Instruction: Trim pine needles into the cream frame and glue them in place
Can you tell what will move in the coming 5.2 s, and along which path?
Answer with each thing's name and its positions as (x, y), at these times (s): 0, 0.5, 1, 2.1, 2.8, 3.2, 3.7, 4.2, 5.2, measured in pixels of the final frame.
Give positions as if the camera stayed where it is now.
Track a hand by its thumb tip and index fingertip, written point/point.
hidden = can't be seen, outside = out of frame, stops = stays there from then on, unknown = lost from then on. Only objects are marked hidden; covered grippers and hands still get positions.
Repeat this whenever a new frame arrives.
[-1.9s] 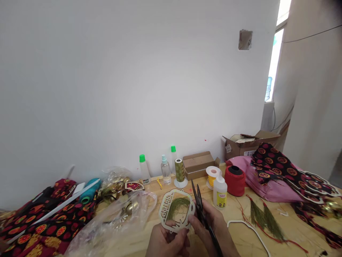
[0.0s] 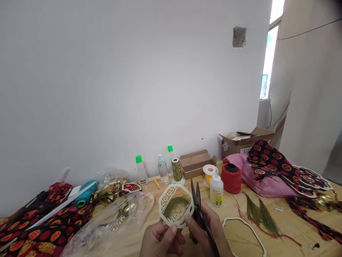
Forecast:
cream lattice frame: (176, 206) (178, 205) (177, 207) (180, 203) (177, 212) stops
left hand: (180, 223)/(182, 239) (182, 228)/(185, 236) (182, 228)/(186, 236) (176, 217)/(171, 205) (183, 229)/(177, 224) (184, 228)/(177, 224) (183, 229)/(177, 225) (183, 230)/(177, 224) (183, 229)/(175, 228)
right hand: (185, 215)/(184, 211) (187, 212)/(187, 212) (184, 214)/(186, 211) (187, 211)/(189, 211) (186, 220)/(189, 216) (187, 220)/(189, 216) (188, 221)/(188, 216) (187, 220)/(188, 215) (186, 222)/(188, 218)

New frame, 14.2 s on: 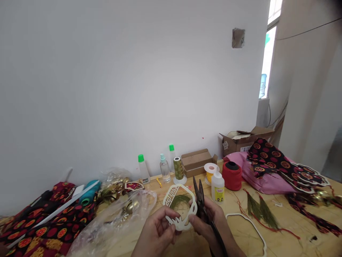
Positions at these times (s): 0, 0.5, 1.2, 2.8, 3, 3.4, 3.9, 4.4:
cream lattice frame: (180, 207) (179, 208) (179, 210) (177, 234) (180, 241) (188, 194) (178, 204) (176, 210)
black scissors: (203, 212) (202, 211) (201, 214) (185, 230) (184, 232) (212, 207) (201, 211) (203, 209)
right hand: (188, 217)/(190, 208) (188, 217)/(190, 208) (188, 220)/(187, 209) (189, 238)/(181, 231) (187, 240)/(181, 235) (195, 203)/(198, 198) (187, 215)/(187, 207) (190, 203)/(191, 204)

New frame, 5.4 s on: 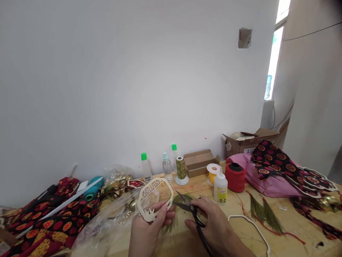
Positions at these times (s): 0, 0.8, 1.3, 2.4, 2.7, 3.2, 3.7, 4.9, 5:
cream lattice frame: (156, 200) (156, 201) (157, 200) (155, 200) (157, 201) (157, 200) (181, 213) (182, 215) (177, 207)
black scissors: (195, 213) (194, 214) (197, 211) (193, 217) (197, 211) (195, 216) (202, 209) (202, 211) (207, 207)
left hand: (170, 202)/(170, 202) (171, 204)/(169, 203) (171, 204)/(169, 206) (170, 203)/(168, 204) (172, 205)/(171, 207) (172, 205)/(170, 206) (192, 226)/(189, 224) (186, 222)/(188, 233) (182, 214)/(184, 226)
right hand: (190, 222)/(187, 208) (190, 225)/(187, 212) (192, 215)/(191, 211) (190, 226)/(188, 219) (193, 218)/(191, 213) (196, 222)/(191, 216) (191, 212)/(191, 205) (195, 211)/(192, 207) (193, 210)/(193, 203)

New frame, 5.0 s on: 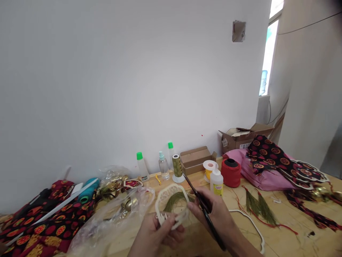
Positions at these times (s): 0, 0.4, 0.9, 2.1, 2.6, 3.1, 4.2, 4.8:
cream lattice frame: (173, 206) (153, 194) (153, 195) (154, 195) (154, 195) (154, 195) (154, 192) (154, 192)
black scissors: (202, 205) (190, 212) (189, 215) (190, 212) (189, 215) (190, 216) (198, 206) (192, 209)
left hand: (177, 213)/(179, 224) (165, 201)/(164, 200) (164, 201)/(163, 201) (166, 203)/(164, 203) (166, 203)/(164, 202) (165, 204)/(164, 203) (164, 202)/(168, 204) (164, 205)/(163, 226)
right hand: (189, 208)/(188, 201) (183, 229)/(184, 208) (184, 226)/(184, 207) (184, 223)/(184, 209) (184, 228)/(183, 213) (184, 227)/(183, 216) (186, 214)/(187, 197) (183, 224)/(185, 208)

